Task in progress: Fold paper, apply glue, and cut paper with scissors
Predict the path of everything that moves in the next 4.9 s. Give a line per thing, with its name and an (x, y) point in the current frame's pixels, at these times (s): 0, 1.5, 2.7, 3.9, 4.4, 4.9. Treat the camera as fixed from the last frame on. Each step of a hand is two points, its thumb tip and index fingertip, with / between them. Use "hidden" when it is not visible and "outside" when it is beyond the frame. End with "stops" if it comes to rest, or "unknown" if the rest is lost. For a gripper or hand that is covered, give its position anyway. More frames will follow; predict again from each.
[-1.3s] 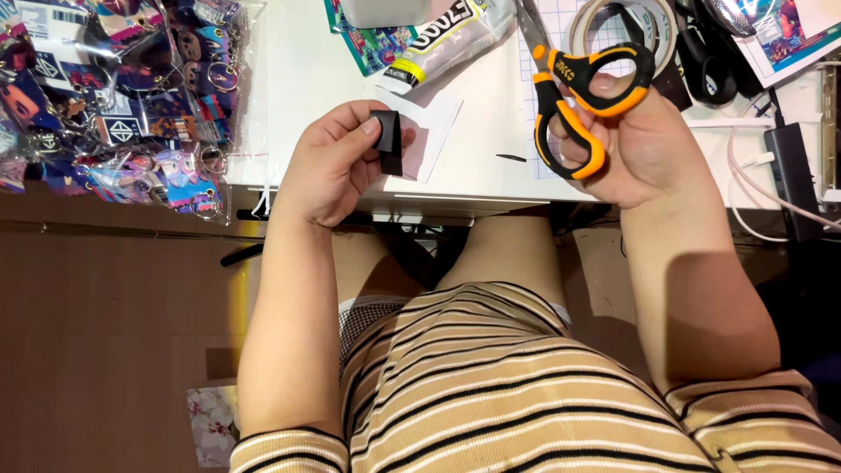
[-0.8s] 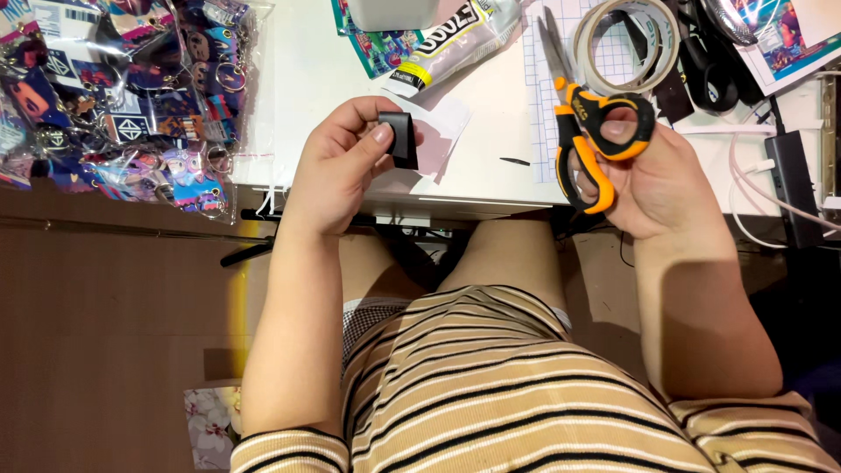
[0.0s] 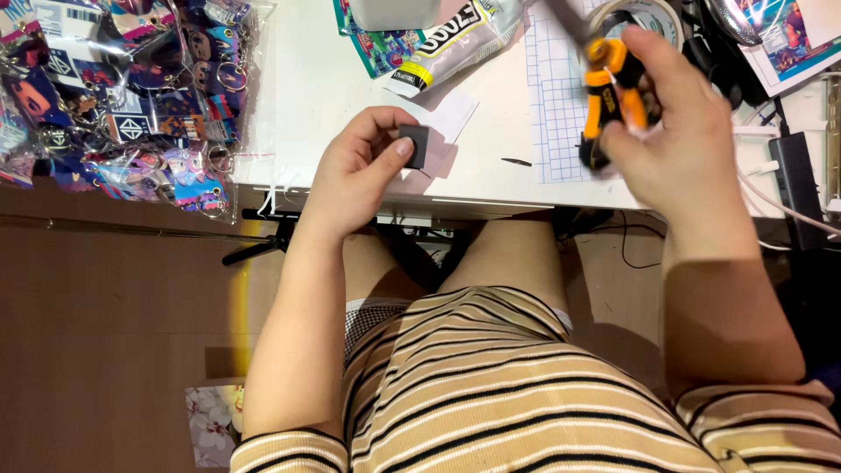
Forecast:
orange and black scissors: (607, 76) (512, 37) (552, 197) (632, 186) (614, 218) (577, 233)
small black paper piece: (414, 145) (395, 135) (492, 228) (547, 214) (555, 169) (585, 171)
left hand: (409, 145)/(413, 124) (385, 139)/(386, 115) (489, 225)/(474, 209) (534, 203)/(512, 205) (538, 159)/(515, 167) (589, 163)/(556, 169)
right hand: (612, 129)/(617, 40) (528, 79)/(509, 20) (521, 247)/(551, 181) (571, 231)/(613, 175) (576, 276)/(589, 205) (535, 282)/(564, 215)

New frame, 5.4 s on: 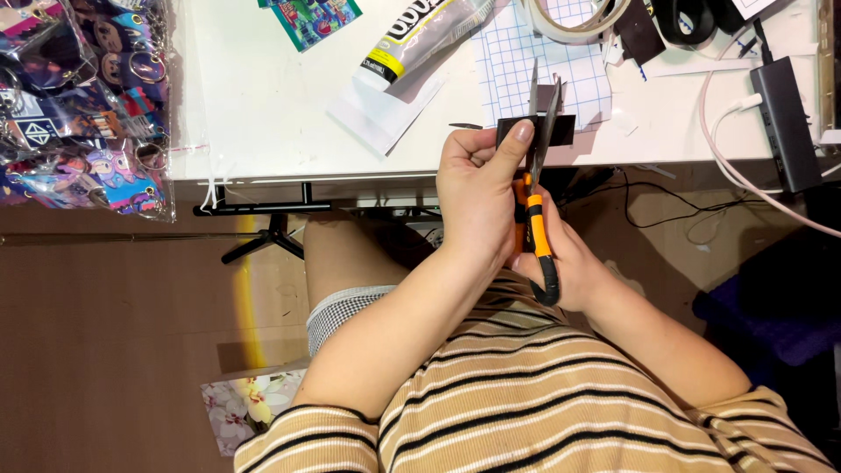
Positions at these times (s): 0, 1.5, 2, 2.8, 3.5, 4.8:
orange and black scissors: (535, 194) (546, 185) (516, 266) (503, 273) (492, 281) (520, 168)
small black paper piece: (526, 131) (452, 148) (390, 203) (363, 216) (384, 231) (446, 223)
left hand: (524, 125)/(499, 139) (464, 147)/(446, 139) (383, 208)/(397, 174) (378, 221)/(385, 200) (392, 239)/(398, 226) (445, 227)/(446, 212)
right hand: (506, 260)/(517, 181) (534, 246)/(504, 190) (553, 316)/(487, 266) (540, 328)/(496, 311) (520, 336)/(501, 315) (463, 232)/(483, 162)

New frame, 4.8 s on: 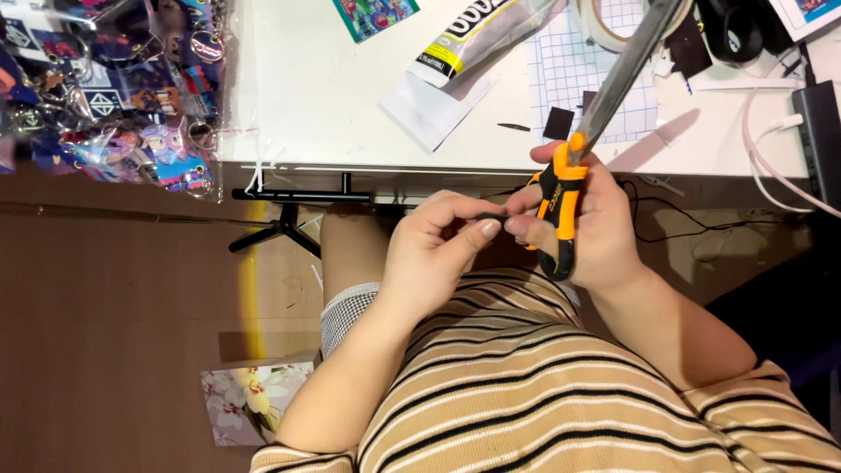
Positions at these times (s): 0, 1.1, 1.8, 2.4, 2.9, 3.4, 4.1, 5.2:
orange and black scissors: (570, 168) (563, 177) (575, 174) (576, 167) (531, 236) (538, 239) (548, 238) (567, 226)
small black paper piece: (491, 218) (492, 216) (491, 217) (495, 211) (507, 166) (516, 178) (533, 179) (572, 173)
left hand: (492, 222)/(494, 208) (478, 214)/(479, 206) (479, 214)/(480, 206) (482, 208)/(483, 202) (497, 167)/(498, 163) (505, 178)/(506, 175) (522, 181)/(523, 173) (564, 171)/(565, 161)
right hand: (508, 228)/(532, 161) (499, 236)/(519, 186) (497, 237)/(523, 182) (509, 232)/(530, 178) (517, 317)/(500, 213) (529, 326)/(503, 225) (524, 293)/(516, 243) (540, 261)/(542, 229)

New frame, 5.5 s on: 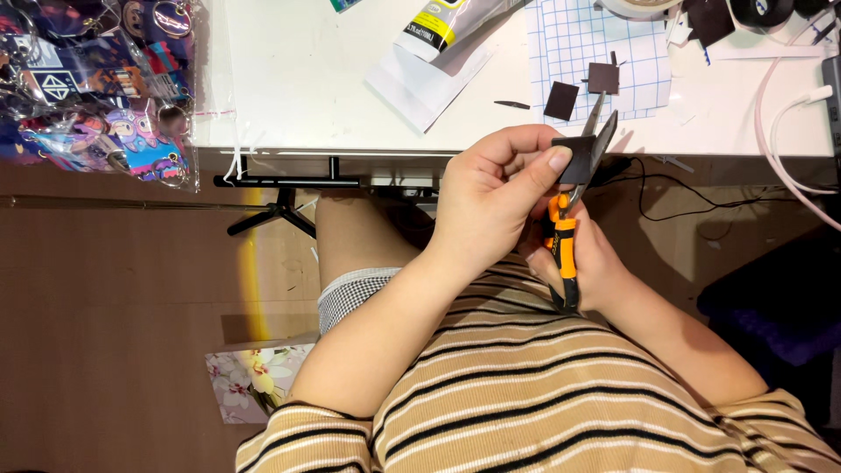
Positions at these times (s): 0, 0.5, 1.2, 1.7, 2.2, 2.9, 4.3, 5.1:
orange and black scissors: (566, 210) (613, 187) (590, 171) (545, 207) (524, 163) (475, 232) (502, 228) (520, 226)
small black paper piece: (573, 159) (559, 156) (522, 218) (507, 234) (495, 222) (468, 164) (495, 172) (525, 169)
left hand: (563, 157)/(564, 145) (544, 157)/(542, 143) (507, 228)/(511, 194) (494, 245)/(493, 229) (480, 229)/(482, 218) (462, 173)/(457, 168) (484, 181)/(484, 173) (512, 175)/(515, 169)
right hand: (531, 241)/(538, 211) (548, 226)/(568, 187) (540, 220)/(560, 172) (531, 234)/(529, 192) (506, 217)/(513, 161) (474, 298)/(469, 199) (495, 270)/(497, 212) (501, 250)/(518, 212)

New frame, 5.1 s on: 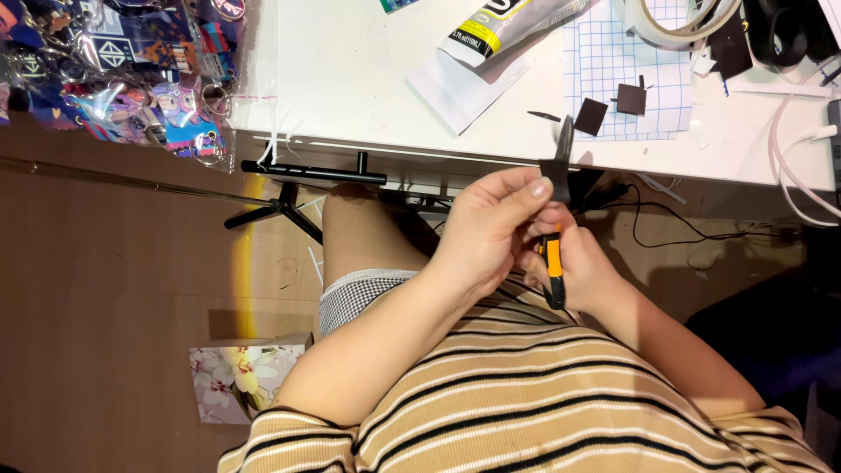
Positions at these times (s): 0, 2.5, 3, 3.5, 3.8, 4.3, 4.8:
orange and black scissors: (555, 230) (666, 77) stops
small black paper piece: (555, 179) (370, 93) (367, 87) (373, 88) stops
white tape roll: (681, 13) (681, 13) (681, 13) (681, 13) (677, 5) outside outside
E7000 glue tube: (502, 22) (502, 22) outside (488, 10) outside stops
left hand: (542, 183)/(544, 178) (402, 155)/(431, 117) (413, 119)/(409, 92) (446, 88)/(436, 67) (375, 98)/(367, 73) (371, 112)/(361, 108) (358, 100)/(353, 91)
right hand: (518, 257)/(537, 222) (485, 43)/(478, 38) outside (524, 13)/outside outside (670, 49)/(680, 22) (670, 31)/(685, 7)

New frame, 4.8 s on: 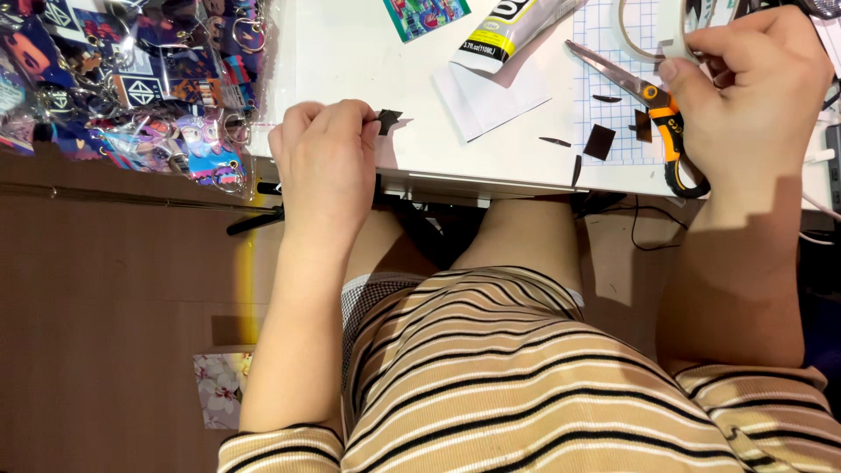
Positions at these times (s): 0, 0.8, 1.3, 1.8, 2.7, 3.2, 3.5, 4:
small black paper piece: (388, 121) (413, 144) (569, 263) (534, 254) (541, 226) (541, 224) (540, 225) (535, 233)
white tape roll: (673, 26) (625, 99) (591, 195) (640, 184) (653, 184) (644, 188) (647, 191) (627, 181)
left hand: (372, 127)/(366, 119) (411, 154)/(411, 152) (563, 269)/(544, 267) (532, 247)/(528, 259) (522, 225)/(537, 202) (532, 239)/(541, 203) (536, 243)/(541, 206) (533, 245)/(538, 223)
right hand: (672, 61)/(687, 39) (576, 153)/(593, 149) (610, 240)/(556, 220) (632, 216)/(598, 209) (560, 229)/(570, 226) (554, 229)/(558, 227) (552, 227)/(559, 224) (554, 225)/(559, 214)

